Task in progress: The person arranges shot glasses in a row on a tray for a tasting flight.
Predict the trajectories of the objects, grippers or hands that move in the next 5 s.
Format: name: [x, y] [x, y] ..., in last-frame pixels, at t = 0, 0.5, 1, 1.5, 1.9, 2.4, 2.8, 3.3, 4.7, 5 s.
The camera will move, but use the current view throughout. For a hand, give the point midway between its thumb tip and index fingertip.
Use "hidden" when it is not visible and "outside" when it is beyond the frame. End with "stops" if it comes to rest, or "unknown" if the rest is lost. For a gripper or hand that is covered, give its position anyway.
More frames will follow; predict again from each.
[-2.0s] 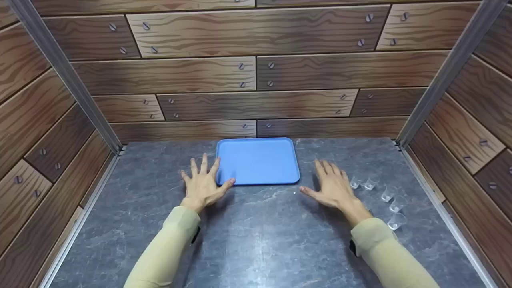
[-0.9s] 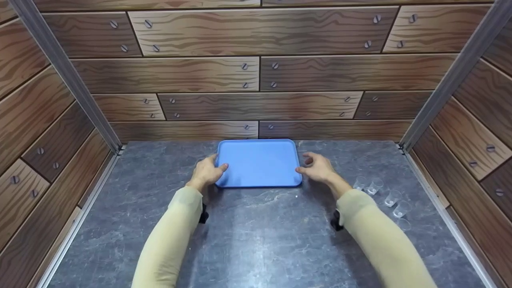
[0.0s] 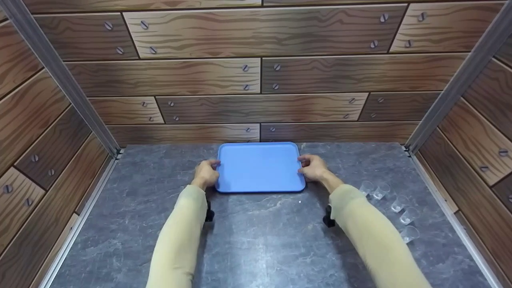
blue plastic tray: [260, 167] [260, 168] [263, 168] [265, 173] [264, 183] [267, 201] [270, 213] [269, 219] stops
left hand: [226, 171] [226, 171] [228, 172] [227, 178] [225, 187] [227, 203] [229, 217] [229, 224] stops
right hand: [305, 169] [306, 171] [310, 171] [313, 174] [315, 184] [321, 201] [323, 213] [323, 219] [338, 212] [354, 197]

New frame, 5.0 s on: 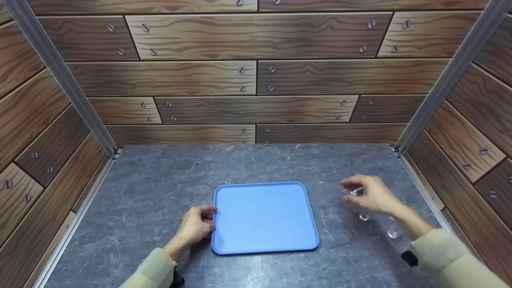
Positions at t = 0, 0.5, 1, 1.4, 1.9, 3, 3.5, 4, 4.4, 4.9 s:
clear shot glass: [355, 190] [355, 190] [356, 187] [356, 187] [351, 184] [294, 180] [267, 188] [243, 194] [230, 193] [225, 195]
right hand: [345, 194] [358, 185] [359, 186] [359, 186] [354, 183] [299, 180] [272, 187] [248, 192] [235, 192] [231, 193]

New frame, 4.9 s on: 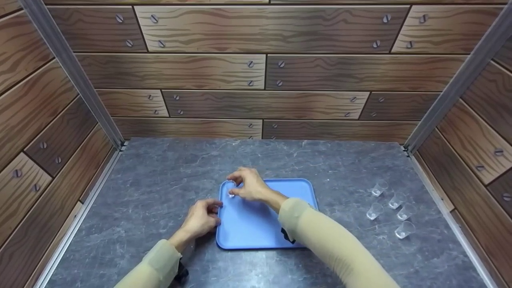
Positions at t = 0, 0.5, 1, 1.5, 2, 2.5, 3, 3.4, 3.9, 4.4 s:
right hand: [237, 189] [239, 188] [257, 190] [284, 193] [320, 190] [357, 184] [380, 187] [382, 187] [382, 187] [373, 181]

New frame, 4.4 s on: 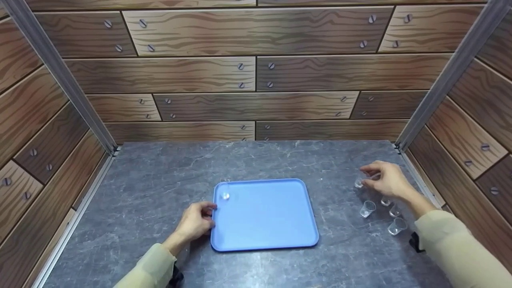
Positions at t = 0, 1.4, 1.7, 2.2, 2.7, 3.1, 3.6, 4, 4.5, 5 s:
clear shot glass: [361, 180] [287, 181] [275, 183] [253, 187] [241, 190] stops
right hand: [365, 179] [291, 181] [278, 183] [257, 186] [245, 191] [243, 190] [247, 189] [262, 191] [284, 193] [320, 194]

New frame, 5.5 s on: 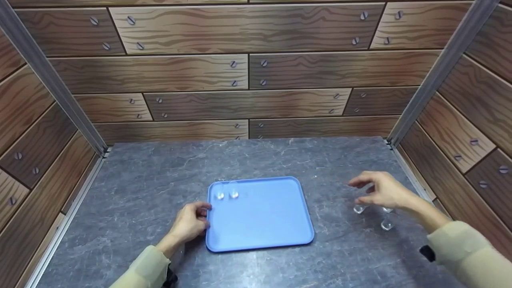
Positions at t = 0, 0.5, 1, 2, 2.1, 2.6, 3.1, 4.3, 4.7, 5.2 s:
clear shot glass: [360, 206] [360, 205] [361, 205] [321, 193] [314, 190] [285, 189] [258, 186] [247, 189] stops
right hand: [355, 196] [363, 204] [363, 205] [326, 192] [319, 191] [289, 187] [264, 185] [252, 188] [262, 187] [282, 187]

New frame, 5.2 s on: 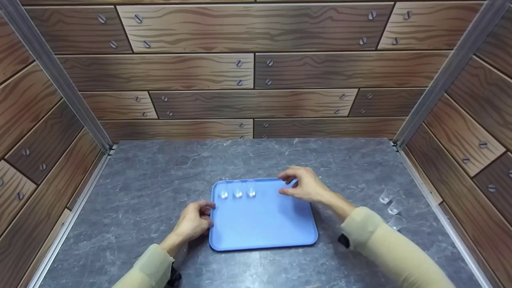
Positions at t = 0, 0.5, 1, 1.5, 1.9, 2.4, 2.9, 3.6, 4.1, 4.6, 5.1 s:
clear shot glass: [386, 195] [386, 195] [386, 195] [386, 195] [386, 196] [387, 196] [387, 196] [379, 188] [362, 182] [340, 183] [319, 184]
right hand: [286, 187] [315, 186] [352, 185] [379, 188] [390, 193] [391, 194] [390, 194] [384, 186] [367, 180] [344, 182] [323, 182]

